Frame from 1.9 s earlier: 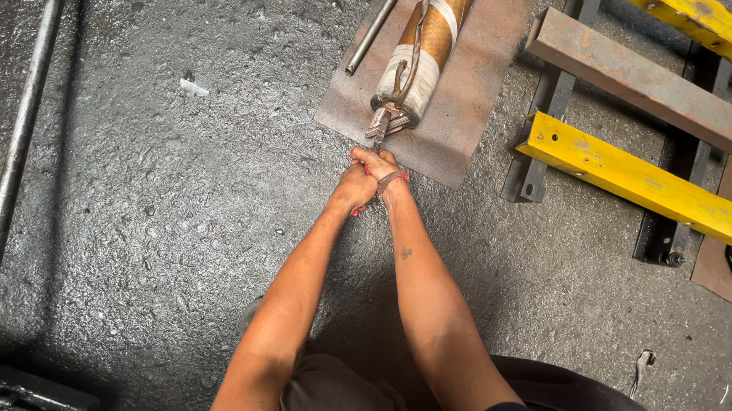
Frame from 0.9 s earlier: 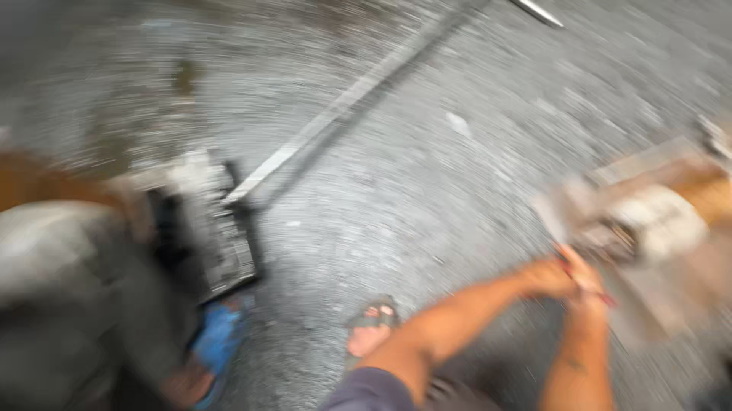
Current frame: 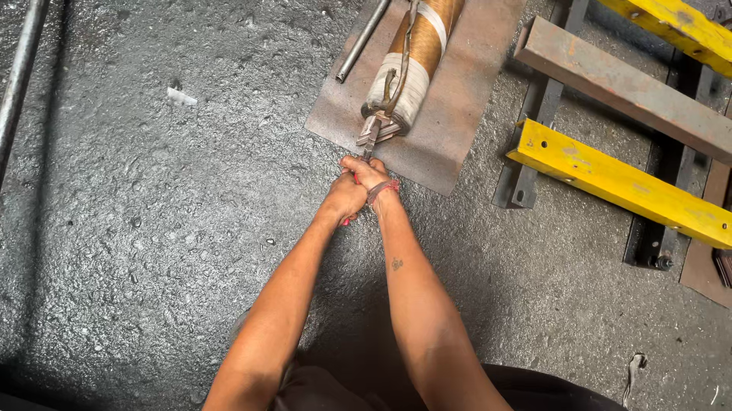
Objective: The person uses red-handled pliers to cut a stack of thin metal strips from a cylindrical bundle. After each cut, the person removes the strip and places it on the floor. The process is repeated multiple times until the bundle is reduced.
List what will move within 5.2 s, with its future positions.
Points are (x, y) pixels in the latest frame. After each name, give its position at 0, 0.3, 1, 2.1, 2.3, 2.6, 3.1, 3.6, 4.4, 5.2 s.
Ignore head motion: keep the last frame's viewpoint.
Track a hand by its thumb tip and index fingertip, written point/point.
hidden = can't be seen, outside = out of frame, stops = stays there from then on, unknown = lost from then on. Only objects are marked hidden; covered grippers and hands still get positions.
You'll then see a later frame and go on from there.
red-handled pliers: (367, 154) (367, 154) (368, 152) (354, 149) (356, 161) (375, 158) (382, 165) (377, 165) (376, 154) (373, 162)
left hand: (371, 180)/(360, 185) (372, 180)/(359, 181) (369, 181)/(366, 184) (356, 171)/(352, 172) (369, 182)/(364, 185) (388, 181)/(380, 191) (398, 181)/(391, 189) (390, 179)/(386, 183) (376, 182)/(367, 183) (377, 184)/(374, 188)
right hand: (346, 160)/(347, 167) (343, 161)/(346, 168) (346, 157)/(348, 163) (331, 154)/(340, 158) (345, 162)/(348, 164) (364, 150)/(366, 152) (356, 153)/(359, 164) (350, 153)/(349, 166) (352, 157)/(354, 163) (353, 162)/(358, 166)

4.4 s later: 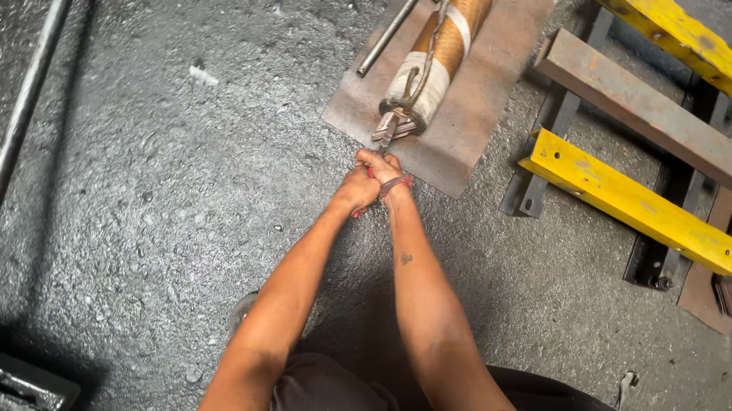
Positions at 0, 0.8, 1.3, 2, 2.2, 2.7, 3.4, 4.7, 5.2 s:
red-handled pliers: (382, 151) (379, 158) (381, 169) (389, 163) (392, 163) (390, 164) (391, 163) (397, 161) (402, 156)
left hand: (380, 178)/(372, 178) (381, 180)/(378, 184) (387, 185)/(378, 192) (393, 181)/(386, 183) (395, 182)/(386, 183) (393, 181)/(386, 188) (389, 179)/(388, 184) (400, 178)/(389, 183) (405, 178)/(401, 185)
right hand: (359, 152)/(360, 159) (359, 157)/(364, 162) (413, 133)/(438, 145) (395, 53)/(456, 36) (406, 65)/(461, 52) (406, 143)/(418, 156) (378, 156)/(403, 160) (368, 149)/(385, 156) (376, 159)/(380, 162)

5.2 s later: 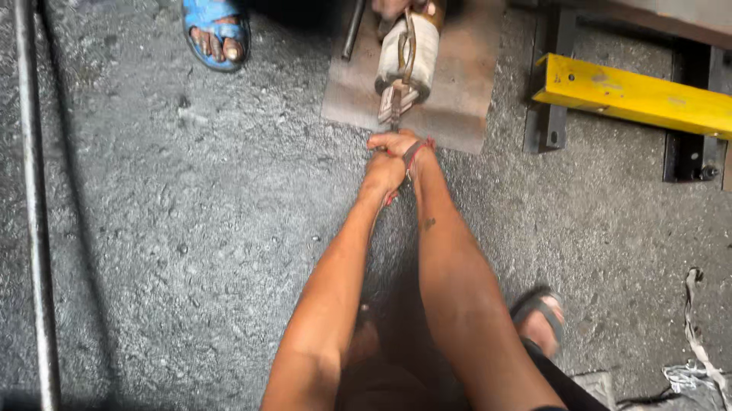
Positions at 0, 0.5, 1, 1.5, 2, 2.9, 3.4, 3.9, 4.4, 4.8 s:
red-handled pliers: (393, 130) (395, 133) (398, 190) (388, 178) (409, 184) (407, 147) (365, 237) (360, 278) (348, 332) (283, 397)
narrow brownish metal strip: hidden hidden (410, 126) (405, 103) (415, 99) (414, 94) (393, 141) (385, 161) (383, 197) (367, 272)
left hand: (403, 153)/(402, 161) (402, 158)/(404, 161) (403, 179)/(398, 186) (408, 199)/(408, 209) (408, 217)/(403, 200) (420, 186)/(424, 192) (385, 290)/(387, 294) (374, 305)/(375, 312) (367, 350)/(367, 340) (308, 388)/(306, 380)
right hand: (368, 140)/(374, 142) (371, 142)/(384, 143) (373, 169)/(379, 170) (362, 189)/(372, 188) (393, 187)/(397, 180) (382, 164)/(389, 166) (350, 293)/(352, 273) (382, 156)/(355, 170) (368, 210)/(356, 232) (333, 337)/(327, 364)

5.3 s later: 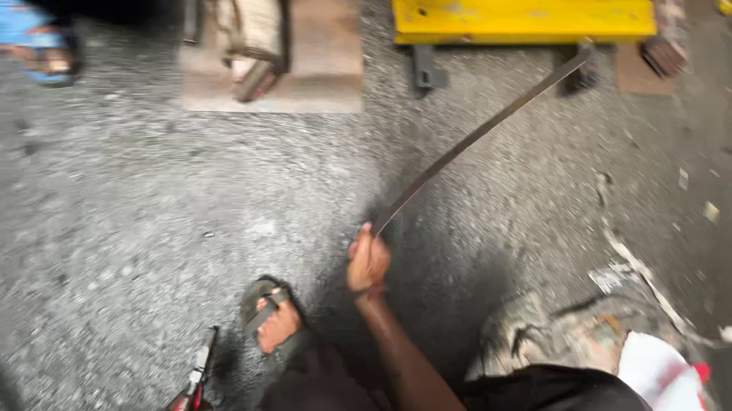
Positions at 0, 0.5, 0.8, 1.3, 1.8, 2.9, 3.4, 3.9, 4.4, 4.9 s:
red-handled pliers: (198, 374) (296, 286) (304, 255) (340, 179) (309, 157) (290, 134) (289, 140) (287, 138) (290, 192) (269, 288)
narrow brownish metal strip: (457, 148) (472, 219) (465, 204) stops
wide silver metal strip: hidden hidden hidden hidden hidden hidden hidden hidden (290, 124) (274, 159)
left hand: (221, 383)/(219, 373) (306, 316)/(308, 309) (320, 275)/(323, 264) (240, 129)/(221, 119) (247, 99)/(246, 101) (247, 106)/(246, 93) (253, 128)/(240, 113) (302, 152)/(307, 151) (292, 195)/(299, 202) (290, 308)/(288, 310)
right hand: (364, 235)/(359, 247) (450, 276)/(469, 285) (367, 225)/(373, 219) (333, 172)/(331, 180) (303, 153)/(302, 158) (281, 132)/(284, 139) (268, 125)/(278, 140) (270, 135)/(279, 139) (274, 193)/(287, 190) (285, 190)/(289, 201)

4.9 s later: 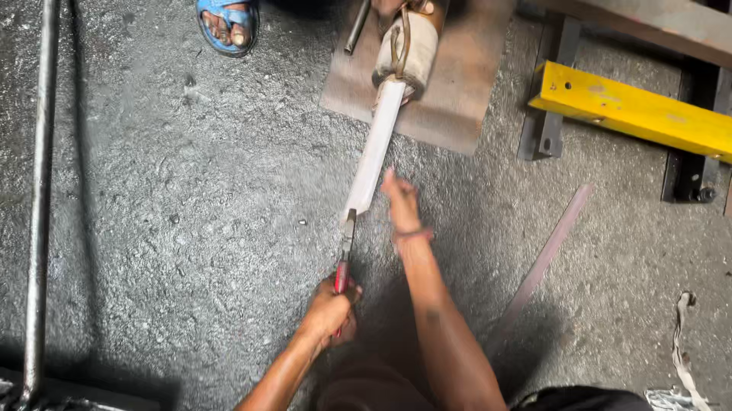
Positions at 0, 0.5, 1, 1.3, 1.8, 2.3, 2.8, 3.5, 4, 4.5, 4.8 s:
red-handled pliers: (344, 265) (320, 310) (267, 381) (280, 353) (325, 325) (398, 273) (425, 261) (415, 201) (405, 161) (403, 151) (403, 148)
wide silver metal strip: (374, 151) (363, 179) (348, 258) (481, 236) (567, 257) (541, 262) stops
left hand: (359, 289)/(354, 290) (342, 308)/(343, 305) (286, 363)/(285, 352) (293, 367)/(291, 351) (318, 358)/(325, 328) (404, 305)/(397, 271) (370, 119)/(370, 112) (377, 111)/(375, 112) stops
right hand: (386, 182)/(379, 193) (359, 173)/(350, 198) (317, 299)/(308, 332) (432, 261)/(418, 278) (533, 309)/(545, 324) (415, 267)/(416, 262) (419, 244)/(416, 254) (410, 211)/(408, 215) (402, 177)/(403, 162) (399, 164)/(401, 162) (401, 157)/(400, 154)

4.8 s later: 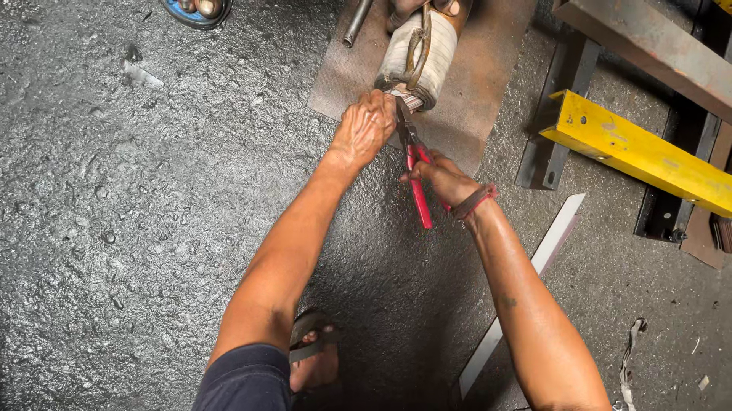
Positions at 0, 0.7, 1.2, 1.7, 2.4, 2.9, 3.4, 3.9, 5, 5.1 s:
red-handled pliers: (414, 160) (404, 162) (396, 160) (391, 161) (370, 200) (396, 193) (401, 157) (357, 247) outside outside
wide silver metal strip: hidden hidden hidden hidden (401, 113) (399, 110) (403, 107) (389, 151) (324, 305) (320, 305)
left hand: (386, 113)/(381, 105) (380, 148)/(375, 140) (411, 194)/(411, 189) (412, 186)/(405, 194) (383, 236)/(381, 224) (403, 231)/(403, 205) (406, 196)/(405, 175) (367, 293)/(363, 288) (286, 383)/(288, 373) (267, 396)/(269, 382)
right hand: (412, 171)/(409, 166) (391, 163)/(396, 162) (384, 147)/(387, 154) (376, 139)/(378, 147) (354, 193)/(358, 198) (384, 191)/(390, 191) (389, 153)/(395, 157) (341, 256)/(351, 249) (301, 334)/(287, 348) (294, 370)/(289, 363)

